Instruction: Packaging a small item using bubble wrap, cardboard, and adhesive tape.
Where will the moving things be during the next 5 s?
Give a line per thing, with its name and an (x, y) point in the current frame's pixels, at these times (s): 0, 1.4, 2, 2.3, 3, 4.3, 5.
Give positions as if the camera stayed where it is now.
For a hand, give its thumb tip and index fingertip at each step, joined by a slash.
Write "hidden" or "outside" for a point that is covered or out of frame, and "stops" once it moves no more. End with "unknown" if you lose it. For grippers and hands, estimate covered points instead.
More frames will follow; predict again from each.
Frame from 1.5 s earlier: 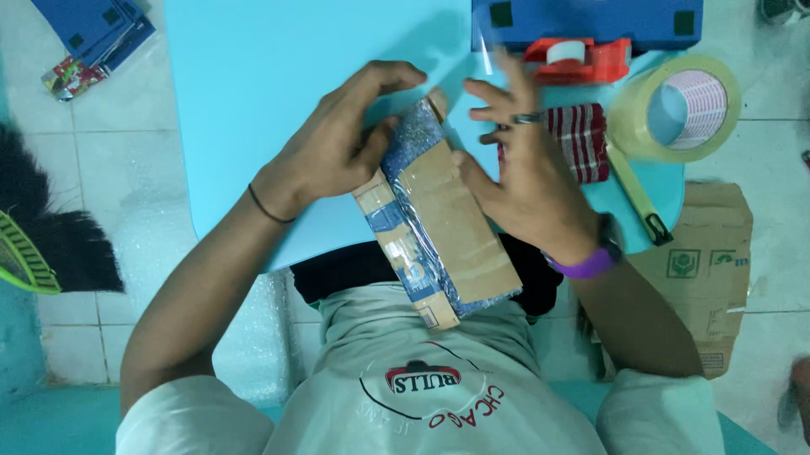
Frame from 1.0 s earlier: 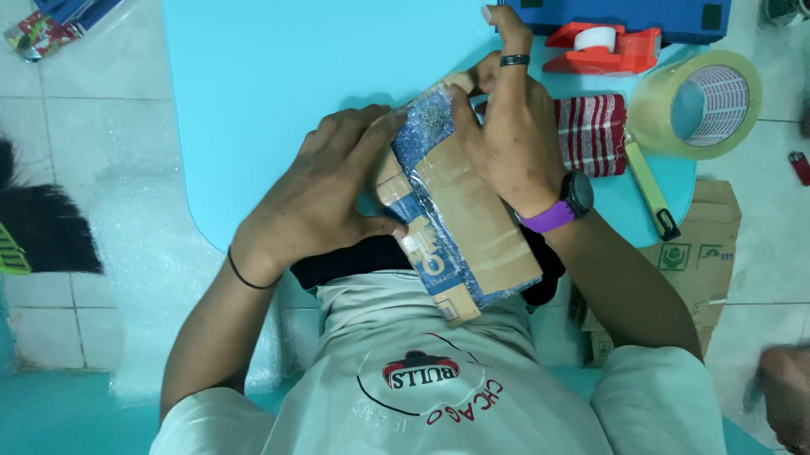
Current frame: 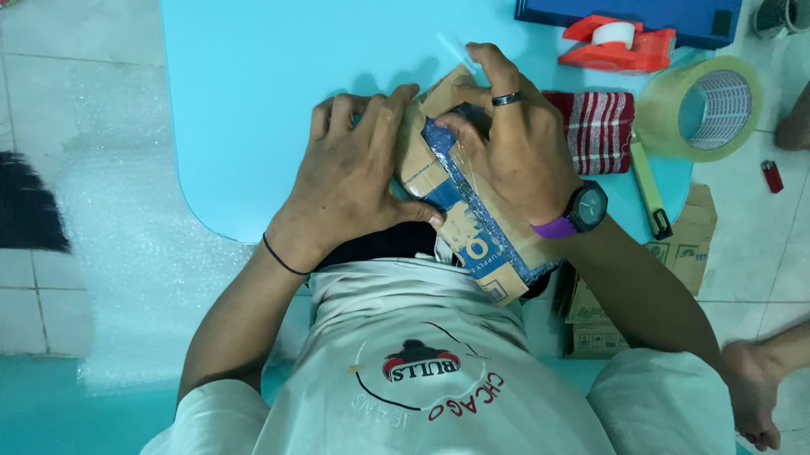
cardboard-wrapped package with blue print: (471, 196) (478, 200) (476, 199) (475, 198) (476, 193) (483, 195) (488, 194)
strip of clear tape: (456, 53) (428, 88) (430, 94) (427, 101) (433, 96) (429, 108) (432, 103)
left hand: (448, 230)/(409, 90) (450, 221)/(412, 117) (448, 225)/(396, 112) (449, 219)/(425, 112) (451, 220)/(423, 109) (400, 150)/(384, 91) (405, 153)/(389, 96)
right hand: (443, 120)/(473, 52) (429, 99)/(439, 94) (431, 93)/(442, 88) (428, 94)/(442, 86) (433, 95)/(464, 51) (438, 100)/(428, 91) (439, 95)/(431, 83)

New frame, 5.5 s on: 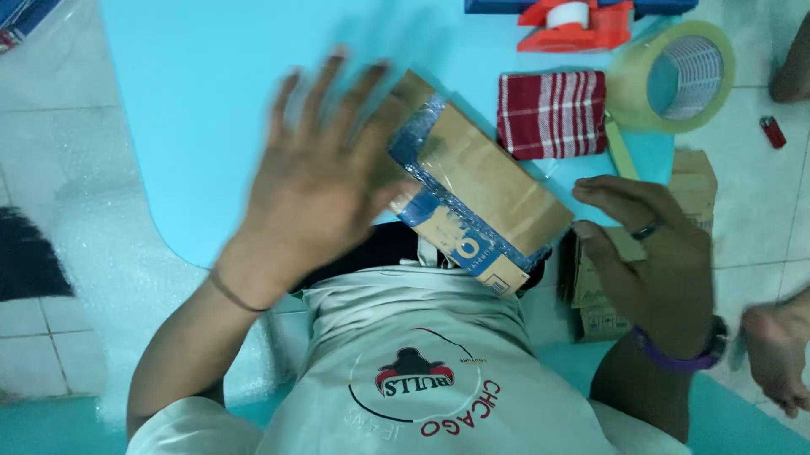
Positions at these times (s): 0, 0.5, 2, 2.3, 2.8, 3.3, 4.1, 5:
cardboard-wrapped package with blue print: (462, 183) (424, 184) (390, 234) (399, 235) (360, 140) (339, 137) (340, 134) (361, 171)
left hand: (422, 188)/(405, 94) (430, 198)/(481, 183) (342, 222)/(357, 232) (288, 223)/(295, 198) (232, 158)/(212, 149) (361, 146)/(334, 79) (363, 146)/(331, 80) (361, 224)/(343, 167)
right hand: (584, 223)/(583, 191) (474, 303)/(468, 249) (478, 272)/(467, 259) (505, 264)/(504, 267) (479, 111)/(485, 46) (359, 133)/(365, 64) (362, 132)/(372, 63) (418, 222)/(417, 166)

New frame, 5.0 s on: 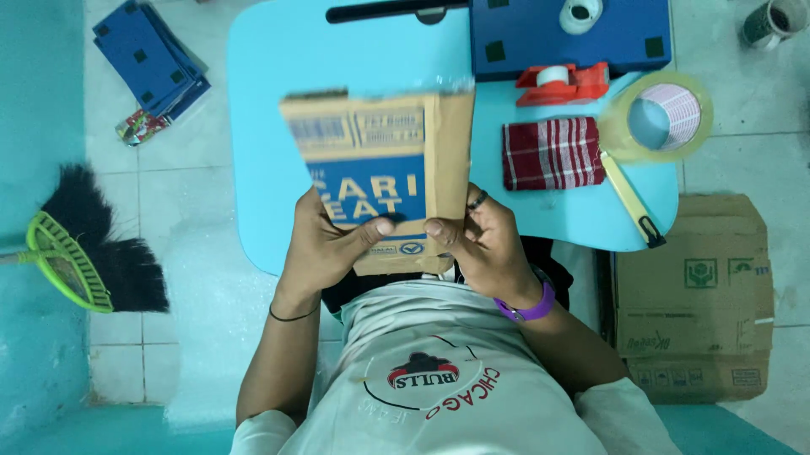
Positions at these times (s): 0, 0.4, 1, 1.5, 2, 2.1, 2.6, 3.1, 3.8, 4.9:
cardboard-wrapped package with blue print: (383, 177) (387, 197) (421, 246) (428, 164) (407, 178) (405, 177) (370, 150) stops
bubble wrap sheet: (221, 310) (221, 310) (221, 310) (221, 310) (221, 310) (221, 310) (221, 310) (221, 310) (221, 310) (193, 308)
left hand: (385, 222)/(373, 179) (400, 225)/(394, 216) (403, 249)/(411, 245) (352, 195)/(314, 137) (383, 173)/(369, 171) (378, 174)/(364, 180) (334, 135)/(326, 107) (261, 189)/(242, 162) (199, 274)/(177, 261) (176, 295)/(162, 301)
right hand: (431, 225)/(432, 184) (443, 220)/(441, 205) (494, 206)/(474, 156) (470, 221)/(473, 152) (437, 237)/(438, 185) (434, 236)/(435, 186) (441, 214)/(460, 159) (434, 234)/(431, 195) (428, 229)/(428, 200) (361, 242)/(353, 206)

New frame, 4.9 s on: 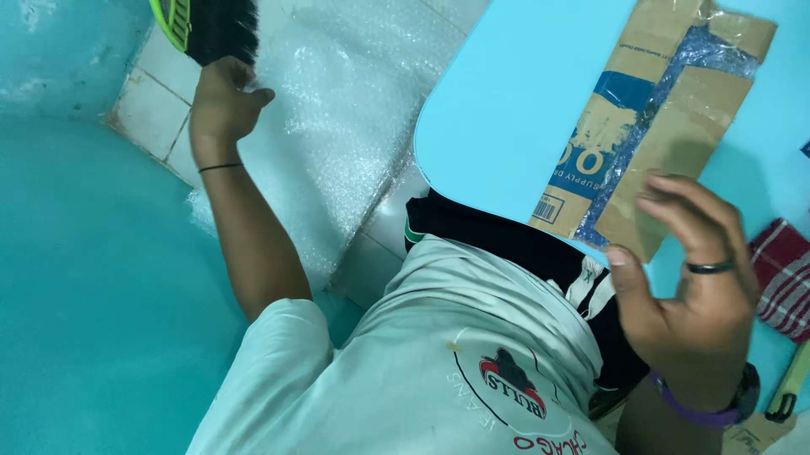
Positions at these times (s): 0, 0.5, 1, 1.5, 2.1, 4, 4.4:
bubble wrap sheet: (323, 139) (321, 136) (282, 144) (284, 150) (302, 309) (581, 150) (588, 141)
left hand: (271, 89)/(254, 83) (254, 65)/(256, 17) (294, 92)/(312, 96) (308, 91)/(323, 101) (300, 96)/(318, 100) (749, 77)/outside (740, 129)/outside
right hand: (611, 246)/(645, 203) (455, 179)/(453, 109) (333, 80)/(290, 64) (323, 210)/(308, 204) (356, 392)/(336, 369) (757, 215)/(743, 198) (768, 76)/(780, 74)

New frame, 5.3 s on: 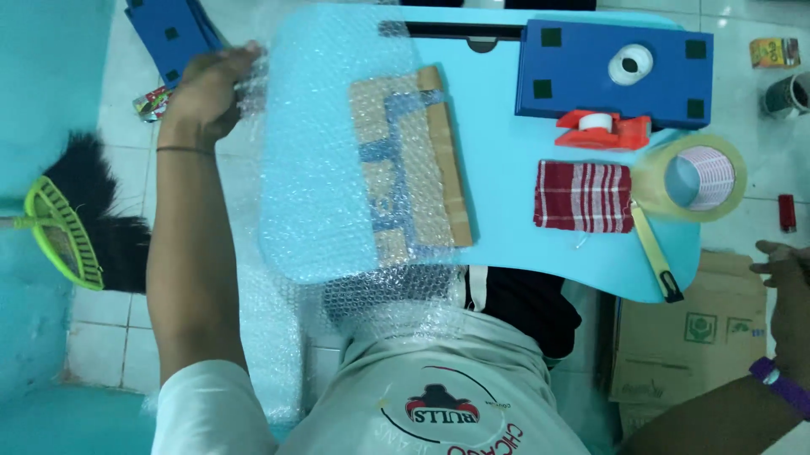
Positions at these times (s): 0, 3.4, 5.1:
bubble wrap sheet: (348, 171) (395, 161) (396, 142)
left hand: (252, 44)/(253, 57) (266, 64)/(281, 50) unknown

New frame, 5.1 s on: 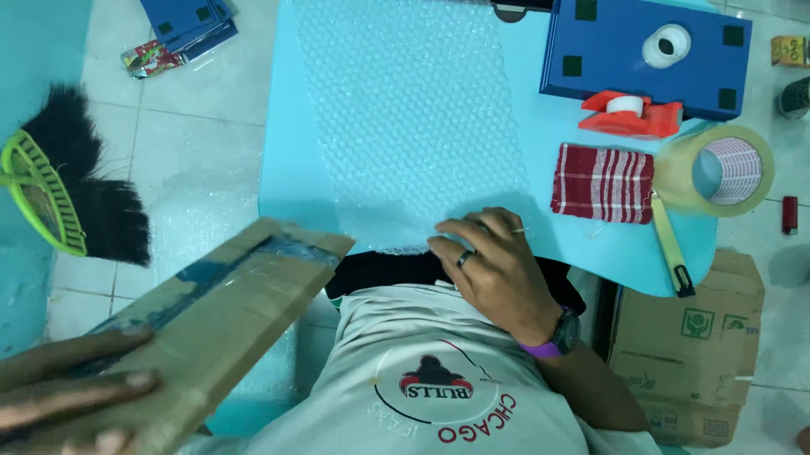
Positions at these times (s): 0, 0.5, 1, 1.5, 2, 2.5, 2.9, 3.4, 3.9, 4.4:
cardboard-wrapped package with blue print: hidden (418, 232) (482, 210) (433, 188) (418, 170) (417, 169) (416, 164) stops
bubble wrap sheet: (411, 126) (403, 106) (403, 106) (403, 106) (403, 106) (403, 106) (404, 242) (412, 212) (410, 203) (417, 198)
right hand: (443, 249)/(435, 243) (499, 278)/(509, 270) (512, 203)/(513, 212) (442, 195)/(427, 187) (434, 182)/(412, 172) (433, 229)/(420, 177) (455, 248)/(455, 247) (457, 205)/(457, 193) (443, 179)/(456, 160) (438, 193)/(448, 165)

